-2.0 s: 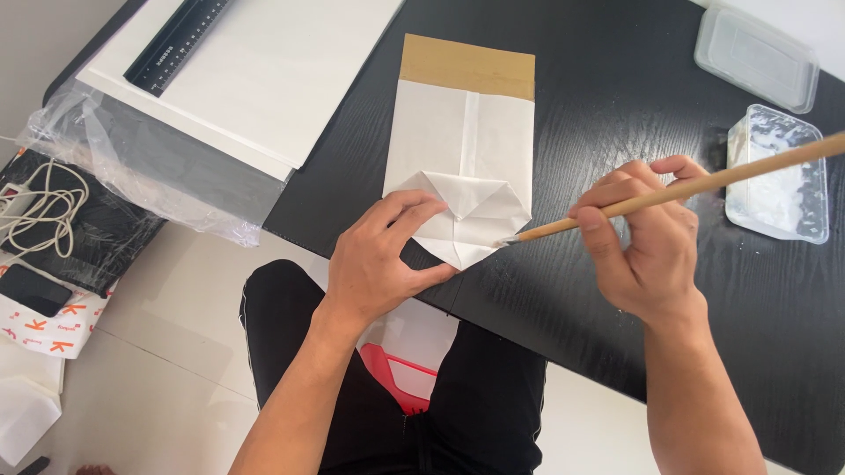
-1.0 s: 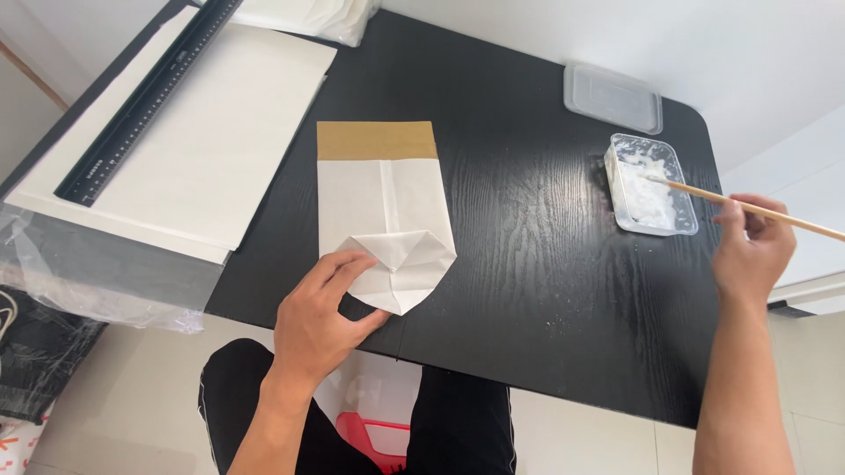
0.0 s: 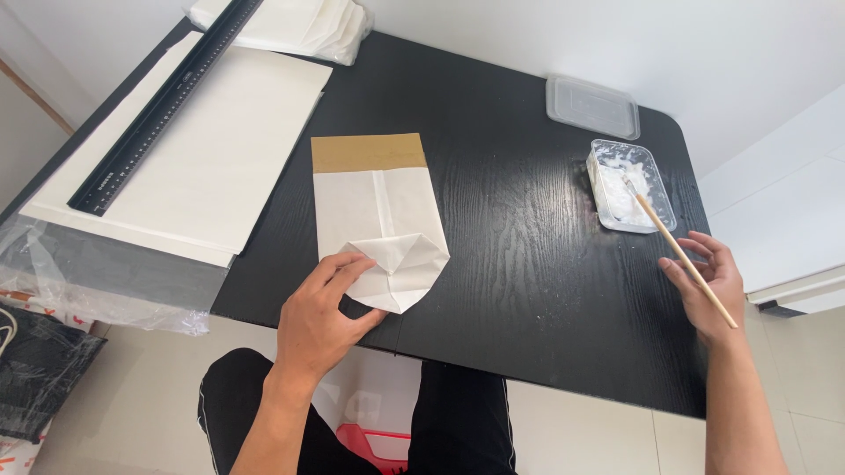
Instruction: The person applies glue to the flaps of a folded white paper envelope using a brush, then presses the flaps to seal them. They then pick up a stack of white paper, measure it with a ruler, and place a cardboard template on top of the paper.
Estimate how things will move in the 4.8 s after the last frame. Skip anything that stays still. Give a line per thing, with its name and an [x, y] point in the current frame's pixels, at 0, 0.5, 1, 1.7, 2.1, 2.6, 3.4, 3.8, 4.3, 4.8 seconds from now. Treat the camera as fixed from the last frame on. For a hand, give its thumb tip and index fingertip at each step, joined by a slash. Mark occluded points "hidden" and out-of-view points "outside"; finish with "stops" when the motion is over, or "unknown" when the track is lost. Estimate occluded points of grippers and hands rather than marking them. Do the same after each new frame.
folded white paper envelope: [379, 231] [380, 234] [377, 233] [373, 231] [371, 227] [366, 218] [369, 223] [371, 219] [374, 223] [375, 217]
brown cardboard template: [368, 153] [368, 155] [361, 156] [355, 156] [356, 156] [346, 153] [352, 153] [358, 151] [361, 151] [368, 147]
left hand: [383, 306]/[372, 264] [383, 308]/[372, 267] [381, 304]/[369, 263] [384, 305]/[372, 263] [391, 300]/[375, 257] [390, 295]/[377, 253] [390, 296]/[381, 252] [401, 317]/[389, 266] [385, 338]/[368, 285] [402, 296]/[390, 254]
right hand: [664, 263]/[688, 236] [742, 303]/[740, 270] [583, 297]/[594, 289] [402, 301]/[401, 302] [403, 284]/[399, 282] [391, 253]/[388, 252] [393, 256]/[393, 227] [390, 253]/[393, 234] [389, 255]/[396, 227] [392, 248]/[404, 211]

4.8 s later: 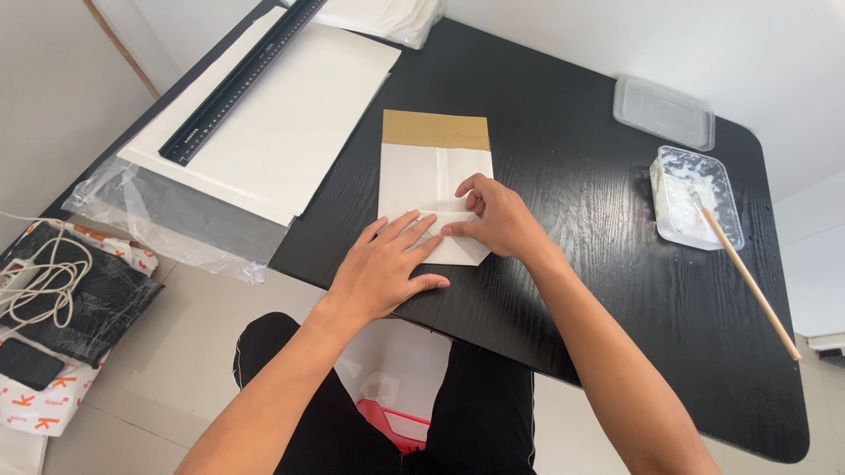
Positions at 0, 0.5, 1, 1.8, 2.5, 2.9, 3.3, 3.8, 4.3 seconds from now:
folded white paper envelope: [433, 201] [431, 194] [432, 192] [433, 194] [433, 195] [437, 191] [435, 198] [426, 235] [425, 266]
brown cardboard template: [436, 131] [424, 123] [423, 121] [425, 124] [424, 124] [423, 124] [421, 132] [415, 158] [416, 181]
left hand: [452, 281]/[442, 239] [452, 296]/[440, 230] [456, 295]/[439, 229] [438, 308]/[418, 253] [424, 261]/[411, 257] [447, 223]/[437, 205] [453, 240]/[449, 231] [439, 289]/[440, 279] [414, 324]/[431, 316]
right hand: [445, 233]/[461, 199] [445, 278]/[453, 245] [455, 292]/[474, 254] [454, 292]/[473, 253] [460, 294]/[475, 252] [467, 294]/[490, 235] [472, 294]/[499, 233] [465, 307]/[497, 239] [470, 348]/[471, 287]

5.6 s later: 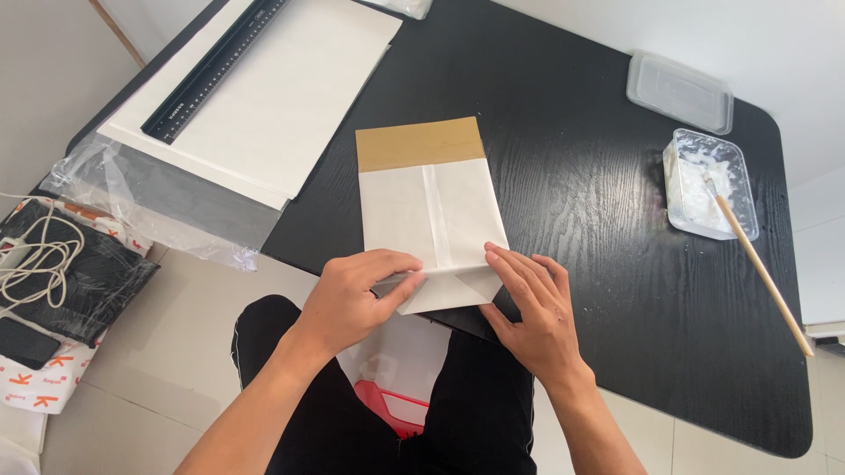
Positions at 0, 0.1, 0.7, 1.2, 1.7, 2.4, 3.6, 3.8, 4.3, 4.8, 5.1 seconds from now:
folded white paper envelope: [432, 231] [432, 231] [432, 227] [450, 249] [459, 297] [360, 374] [423, 380] [592, 321] [595, 267] [504, 148] outside
brown cardboard template: [420, 144] [420, 144] [420, 140] [433, 164] [435, 188] [271, 295] [133, 415] [140, 361] [429, 258] [485, 236] [485, 236]
black ruler: [238, 40] [238, 40] [238, 40] [238, 40] [238, 40] [238, 40] [238, 40] [238, 40] [238, 40] [238, 40] outside
left hand: [422, 280]/[424, 270] [420, 270]/[424, 263] [427, 318]/[430, 282] [413, 306]/[430, 307] [420, 401]/[415, 385] [214, 294]/[190, 277] [33, 384]/[66, 394] outside/[6, 379] [327, 274]/[325, 235] [326, 182]/[345, 182] [228, 48]/outside
right hand: [479, 294]/[487, 252] [479, 295]/[485, 250] [480, 294]/[479, 267] [497, 319]/[521, 300] [519, 356]/[502, 330] [460, 417]/[438, 417] [493, 412]/[488, 389] [611, 380]/[612, 361] [640, 345]/[650, 311] [570, 200]/[624, 144] outside/[512, 1]

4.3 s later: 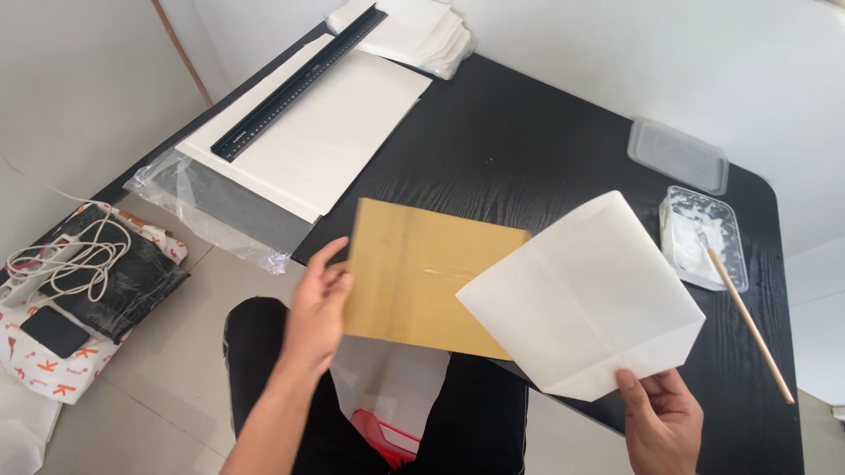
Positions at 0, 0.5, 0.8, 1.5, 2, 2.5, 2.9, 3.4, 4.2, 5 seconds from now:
folded white paper envelope: [585, 297] [505, 184] [469, 35] outside [388, 20] [387, 26] [387, 24] [395, 22] [398, 20] [403, 22]
brown cardboard template: [436, 280] [488, 261] stops
black ruler: [302, 79] [302, 79] [274, 51] [275, 17] [279, 27] [279, 31] [282, 34] stops
left hand: [346, 276]/[347, 244] [354, 199]/[370, 201] [289, 90]/[271, 51] [282, 64]/[274, 45] [291, 69]/[283, 51] [293, 70]/[286, 56] [296, 74]/[288, 60] [298, 74]/[289, 61] [298, 76]/[291, 65] [298, 77]/[291, 68]
right hand: [623, 370]/[635, 342] [560, 230]/[607, 187] [517, 68]/[519, 69] outside [415, 34]/[418, 26] [387, 60]/[420, 35] [382, 67]/[412, 37] [400, 61]/[422, 40] [398, 63]/[427, 40] [410, 70]/[437, 49]

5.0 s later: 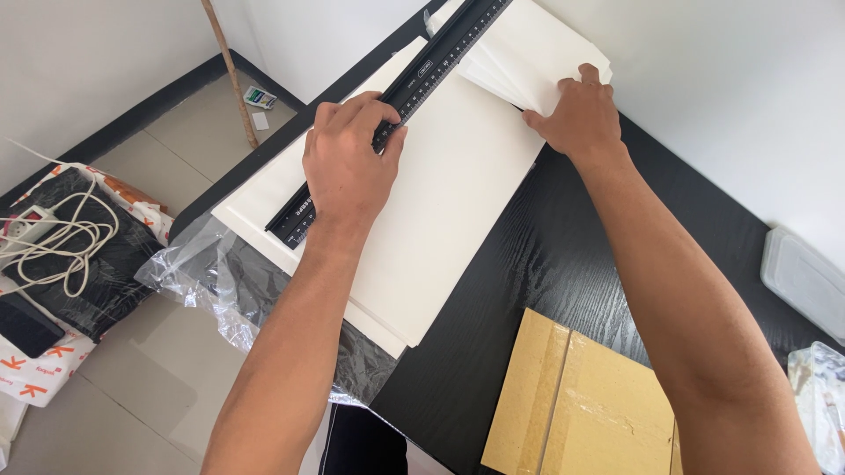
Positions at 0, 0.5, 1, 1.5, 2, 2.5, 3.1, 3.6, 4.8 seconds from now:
folded white paper envelope: [532, 50] [538, 55] [540, 49] [547, 65] stops
black ruler: [403, 100] [414, 110] [414, 118] [412, 120] [403, 134] [423, 126] [420, 127] stops
white paper sheet: hidden hidden hidden [434, 212] [434, 212] [434, 212] [426, 215] [429, 232] [532, 370]
left hand: [397, 133]/[393, 124] [400, 147]/[397, 142] [399, 154]/[398, 149] [397, 153]/[398, 143] [372, 185]/[378, 137] [351, 200]/[357, 169] [331, 214]/[337, 186] [335, 202]/[341, 178] [354, 206]/[359, 185]
right hand: [525, 117]/[565, 93] [512, 107]/[565, 85] [505, 94]/[560, 69] [449, 290]/[437, 252] [433, 322]/[422, 314] [436, 338]/[429, 317] [420, 327]/[417, 313] [425, 320]/[428, 321] outside

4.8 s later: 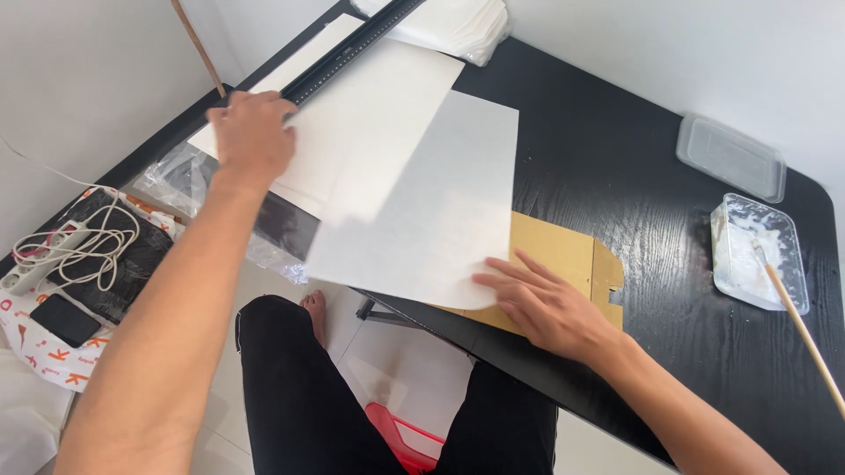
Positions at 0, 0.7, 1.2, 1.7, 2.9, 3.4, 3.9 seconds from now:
brown cardboard template: [539, 261] [571, 303] [592, 356] [825, 386] [530, 245] stops
white paper sheet: [422, 205] [440, 249] [464, 260] [505, 271] [527, 276] stops
left hand: [292, 130]/[295, 115] [385, 177]/[382, 157] [466, 250]/[464, 224] [508, 242]/[522, 233] unknown
right hand: [498, 304]/[495, 301] [572, 402]/[586, 370] [623, 450]/[619, 403] outside [506, 231]/[512, 205] [508, 227]/[508, 207] [517, 232]/[513, 215]

